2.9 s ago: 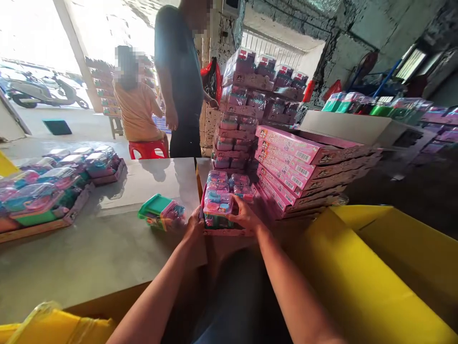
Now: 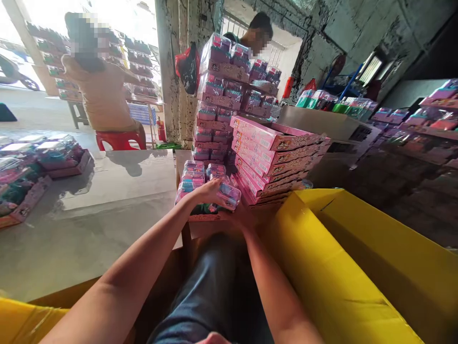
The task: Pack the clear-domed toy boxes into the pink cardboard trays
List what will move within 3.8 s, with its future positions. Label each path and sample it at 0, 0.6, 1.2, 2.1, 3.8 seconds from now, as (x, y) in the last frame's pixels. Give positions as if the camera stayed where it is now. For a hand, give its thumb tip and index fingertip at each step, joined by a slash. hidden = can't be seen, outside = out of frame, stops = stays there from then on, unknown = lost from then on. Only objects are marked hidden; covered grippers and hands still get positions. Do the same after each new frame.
clear-domed toy box with green base: (188, 192) (191, 198) (190, 197) (191, 196) (142, 221)
clear-domed toy box with green base: (223, 197) (220, 195) (219, 192) (220, 195) (185, 210)
pink cardboard tray of toy boxes: (206, 198) (206, 198) (206, 198) (206, 198) (165, 212)
left hand: (225, 206)/(224, 188) (208, 188)/(206, 184) (206, 192)/(205, 188) (207, 200)/(212, 184) (105, 223)/(117, 218)
right hand: (221, 211)/(229, 194) (212, 193)/(220, 180) (210, 196)/(215, 181) (209, 197)/(213, 179) (204, 208)/(197, 210)

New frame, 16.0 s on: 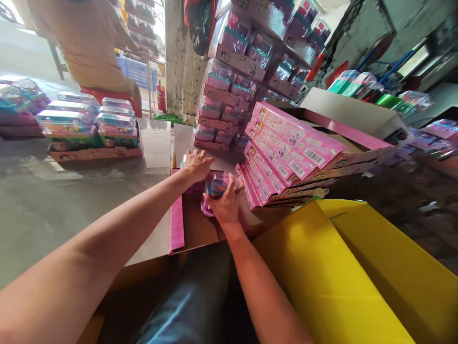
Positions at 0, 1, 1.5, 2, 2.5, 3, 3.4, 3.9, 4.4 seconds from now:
clear-domed toy box with pink base: (218, 191) (229, 181) (219, 185) (233, 171) (219, 173) stops
left hand: (211, 168)/(212, 163) (197, 174)/(183, 148) (178, 189)/(176, 188) (176, 187)/(176, 188) (177, 189)/(177, 187) (208, 172)/(209, 147) (206, 176)/(205, 167) (206, 172)/(210, 159) (211, 225)/(211, 209)
right hand: (205, 193)/(231, 174) (223, 179)/(247, 172) (208, 189)/(232, 170) (238, 169)/(251, 165) (207, 174)/(227, 158) (208, 175)/(227, 161) (210, 177)/(226, 160) (220, 178)/(233, 171) (213, 196)/(214, 196)

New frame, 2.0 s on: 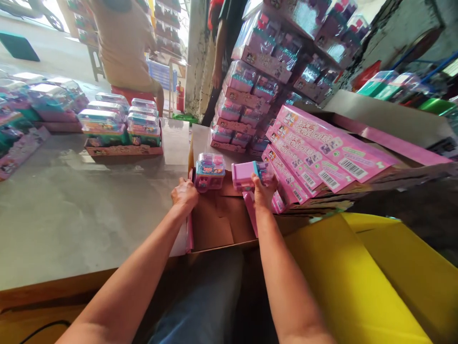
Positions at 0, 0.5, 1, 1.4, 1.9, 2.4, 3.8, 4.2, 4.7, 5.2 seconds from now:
clear-domed toy box with purple base: (210, 171) (210, 171) (209, 173) (207, 173) (206, 170) (207, 174) (218, 173) (240, 172) stops
clear-domed toy box with pink base: (250, 175) (235, 175) stops
left hand: (193, 187)/(192, 187) (193, 188)/(193, 187) (226, 175)/(229, 149) (223, 178)/(222, 168) (223, 174)/(227, 161) (225, 228)/(225, 212) (218, 178)/(224, 156) (250, 177)/(247, 157) (248, 175)/(244, 158) unknown
right hand: (256, 173)/(270, 170) (224, 176)/(245, 160) (224, 177)/(245, 163) (226, 179)/(243, 163) (236, 181)/(250, 175) (228, 198)/(228, 199) (243, 177)/(254, 167) (245, 182)/(246, 189) (248, 185)/(245, 190) (242, 189)/(243, 186)

